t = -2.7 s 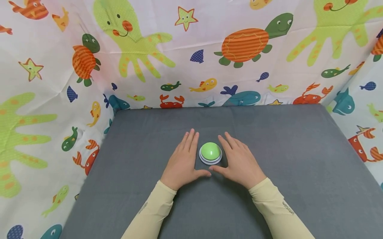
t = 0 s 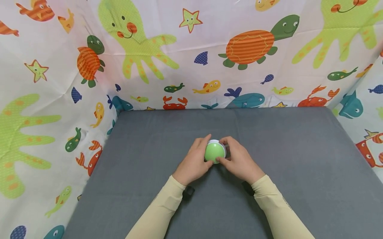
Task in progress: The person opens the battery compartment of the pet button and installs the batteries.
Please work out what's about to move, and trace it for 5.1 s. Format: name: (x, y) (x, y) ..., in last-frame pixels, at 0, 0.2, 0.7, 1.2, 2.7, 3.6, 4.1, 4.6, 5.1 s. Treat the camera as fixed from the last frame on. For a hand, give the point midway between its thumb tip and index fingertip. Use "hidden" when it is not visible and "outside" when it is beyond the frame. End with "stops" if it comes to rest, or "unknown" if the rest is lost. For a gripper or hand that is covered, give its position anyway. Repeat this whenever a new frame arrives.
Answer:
white battery cover: hidden hidden hidden (214, 155) (213, 158) (212, 157) (212, 157) (235, 152) (260, 159)
right hand: (219, 151) (220, 147) (218, 154) (219, 160) (216, 159) (216, 160) (217, 161) (239, 154) (257, 159)

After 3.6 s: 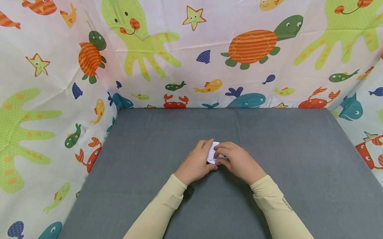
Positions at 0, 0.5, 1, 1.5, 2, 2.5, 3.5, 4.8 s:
white battery cover: (213, 156) (213, 156) (236, 151) (260, 159) hidden hidden (260, 160) (260, 160)
orange and black battery: hidden hidden hidden (237, 153) (236, 153) (236, 153) (217, 156) (216, 156)
right hand: (217, 159) (217, 160) (239, 153) (257, 159) (239, 152) (237, 154) (219, 157) (223, 149)

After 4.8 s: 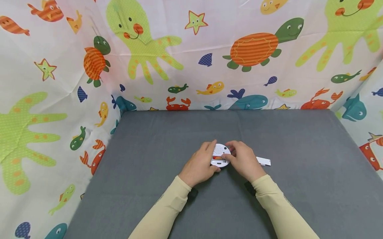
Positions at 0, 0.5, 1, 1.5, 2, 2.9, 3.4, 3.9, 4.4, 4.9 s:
orange and black battery: hidden hidden (240, 160) (240, 161) (239, 161) (217, 159) (217, 158) (216, 159) (218, 158) (220, 157)
right hand: (225, 150) (227, 149) (242, 159) (241, 161) (241, 161) (218, 159) (217, 157) (218, 155) (219, 155) (242, 154)

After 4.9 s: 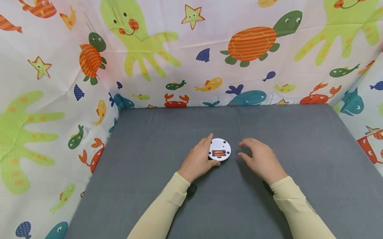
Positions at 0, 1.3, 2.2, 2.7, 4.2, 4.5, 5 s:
white battery cover: hidden (232, 149) (217, 152) stops
right hand: (240, 150) (235, 153) (222, 155) (222, 154) (223, 148) (224, 145) (229, 143)

